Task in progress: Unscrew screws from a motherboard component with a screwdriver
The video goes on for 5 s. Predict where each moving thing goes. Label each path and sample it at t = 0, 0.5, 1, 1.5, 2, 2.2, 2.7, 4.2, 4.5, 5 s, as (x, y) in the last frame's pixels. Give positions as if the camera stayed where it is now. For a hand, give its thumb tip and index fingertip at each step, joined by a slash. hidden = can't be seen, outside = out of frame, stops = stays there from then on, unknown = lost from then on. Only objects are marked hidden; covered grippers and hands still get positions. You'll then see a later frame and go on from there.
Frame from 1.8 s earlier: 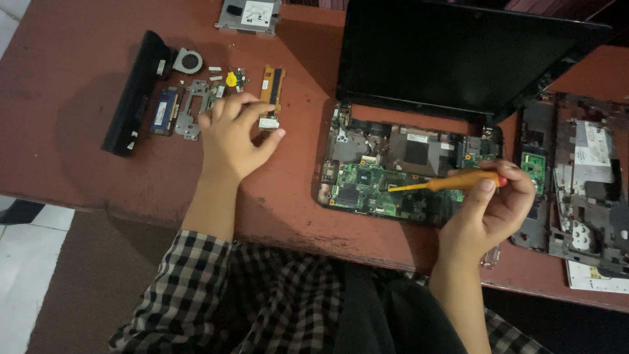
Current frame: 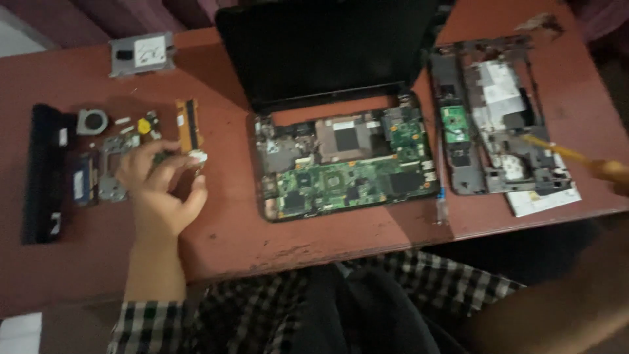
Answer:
yellow screwdriver with red cap: (588, 162) (555, 128) (442, 120) (294, 127) (307, 125) (312, 121) (327, 157) (326, 168) (329, 169) (330, 162)
left hand: (193, 176)/(193, 166) (263, 152)/(260, 137) (256, 107)/(240, 87) (257, 105)/(253, 84) (261, 110)/(246, 76) (260, 111)/(252, 77) (270, 108)/(241, 75) (287, 113)/(261, 75) stops
right hand: (626, 211)/(614, 183) (588, 136)/(610, 116) (446, 109)/(490, 92) (302, 119)/(313, 96) (318, 116)/(327, 99) (328, 114)/(330, 94) (311, 159)/(305, 145) (325, 164)/(308, 153) (322, 164)/(306, 150) (320, 164)/(308, 150)

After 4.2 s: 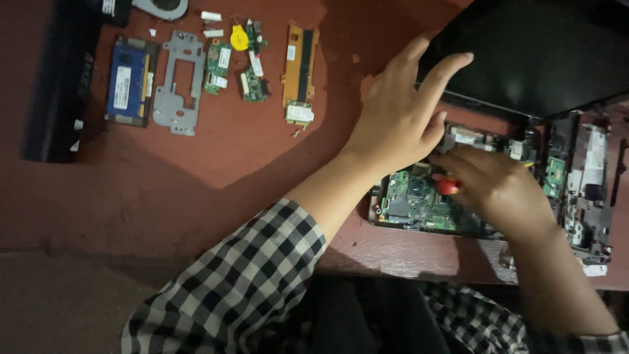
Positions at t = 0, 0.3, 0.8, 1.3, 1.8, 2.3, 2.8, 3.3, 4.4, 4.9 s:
yellow screwdriver with red cap: (450, 186) (453, 189) (463, 183) (463, 174) (470, 170) (464, 171) (465, 171) (489, 136) (586, 245) (568, 195)
left hand: (435, 107)/(463, 57) (435, 107)/(466, 57) (436, 104)/(466, 57) (436, 108)/(467, 56) (434, 103)/(465, 57) (429, 95)/(466, 56) (427, 99)/(466, 58) (426, 100)/(465, 58) (428, 78)/(432, 33) (426, 76)/(434, 41)
right hand: (445, 179)/(438, 162) (439, 176)/(436, 157) (441, 178)/(439, 158) (438, 180)/(437, 156) (448, 179)/(443, 155) (455, 176)/(441, 156) (450, 178)/(441, 157) (470, 151)/(467, 135) outside/(623, 233) outside/(574, 184)

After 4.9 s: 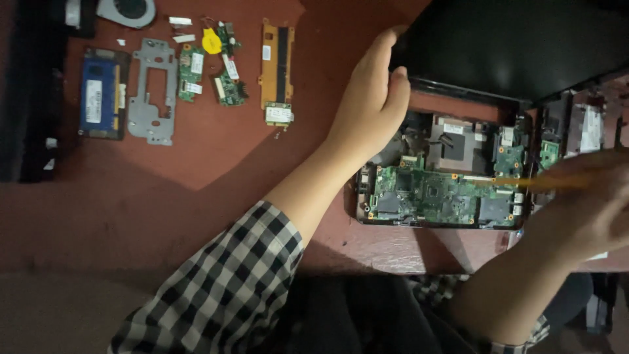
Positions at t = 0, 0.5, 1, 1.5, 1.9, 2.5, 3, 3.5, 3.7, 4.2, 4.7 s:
yellow screwdriver with red cap: (555, 182) (473, 215) (468, 217) (469, 217) (459, 184) (461, 165) (472, 161) (545, 212) (543, 208) (462, 167) (456, 164)
left hand: (402, 68)/(408, 32) (400, 88)/(396, 31) (398, 85)/(397, 29) (397, 89)/(390, 36) (398, 91)/(394, 36) (392, 87)/(401, 33) (391, 90)/(401, 35) (398, 88)/(398, 34) (400, 84)/(392, 36) stops
right hand: (622, 180)/(562, 169) (447, 188)/(451, 134) (439, 193)/(429, 158) (441, 194)/(429, 167) (429, 162)/(451, 173) (444, 149)/(455, 159) (448, 140)/(453, 141) (550, 169)/(540, 187) (532, 186)/(541, 212) (468, 168)/(512, 149) (456, 162)/(499, 143)

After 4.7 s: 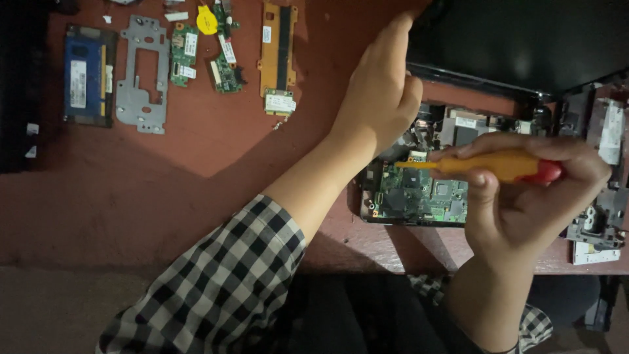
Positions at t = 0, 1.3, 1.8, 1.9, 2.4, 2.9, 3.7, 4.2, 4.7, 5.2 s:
yellow screwdriver with red cap: (477, 167) (478, 152) (471, 158) (473, 161) (471, 165) (469, 162) (471, 163) (486, 168) (497, 162) (518, 171)
left hand: (412, 73)/(410, 16) (419, 68)/(414, 14) (422, 64)/(415, 18) (420, 64)/(426, 25) (423, 60)/(420, 18) (424, 57)/(417, 19) (428, 56)/(419, 16) (436, 57)/(426, 8) (429, 82)/(450, 36) (400, 174)/(407, 158)
right hand: (477, 165)/(529, 146) (541, 149)/(528, 121) (521, 161)/(534, 143) (533, 175)/(523, 153) (509, 165)/(526, 149) (513, 173)/(531, 137) (506, 183)/(524, 153) (495, 177)/(511, 156) (517, 170)/(543, 129) (547, 179)/(577, 154)

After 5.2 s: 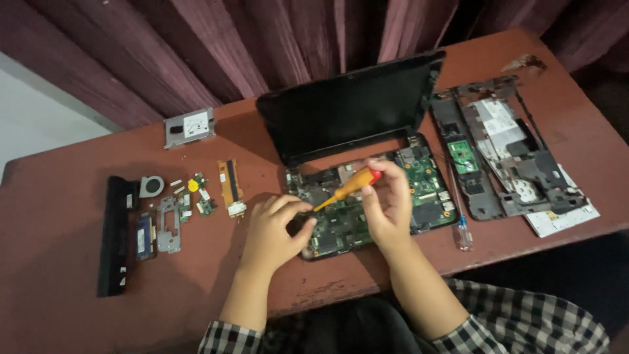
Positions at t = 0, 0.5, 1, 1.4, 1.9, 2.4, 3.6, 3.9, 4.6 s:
yellow screwdriver with red cap: (348, 189) (367, 176) (369, 180) (378, 179) (382, 173) (388, 178) (312, 230) (319, 231) (325, 234)
left hand: (313, 220)/(312, 209) (309, 222)/(311, 216) (306, 225)/(308, 216) (304, 218)/(306, 215) (292, 221)/(291, 221) (180, 268)/(178, 264) (317, 259)/(300, 224) (322, 263)/(297, 224) (323, 260)/(296, 229)
right hand: (370, 185)/(375, 165) (392, 174)/(402, 156) (391, 176)/(405, 157) (404, 177)/(412, 158) (412, 171)/(433, 155) (418, 168)/(437, 158) (319, 234)/(323, 211) (320, 237)/(330, 208) (329, 235)/(340, 210)

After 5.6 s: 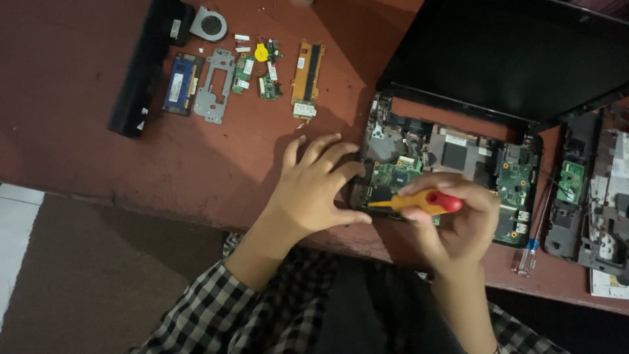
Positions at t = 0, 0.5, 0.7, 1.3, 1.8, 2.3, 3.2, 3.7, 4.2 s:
yellow screwdriver with red cap: (413, 202) (397, 201) (392, 203) (402, 203) (400, 200) (399, 210) (400, 205) (404, 202) (409, 202)
left hand: (367, 221)/(358, 172) (366, 220)/(359, 173) (368, 220)/(358, 171) (367, 221)/(360, 175) (365, 223)/(364, 161) (367, 229)/(360, 174) (360, 215)/(353, 195) (352, 202)/(352, 192) (354, 205)/(354, 193)
right hand: (406, 213)/(441, 187) (387, 210)/(402, 182) (402, 214)/(387, 193) (438, 194)/(396, 190) (405, 204)/(396, 179) (398, 217)/(400, 203) (404, 206)/(406, 191) (423, 205)/(415, 182) (427, 206)/(426, 185)

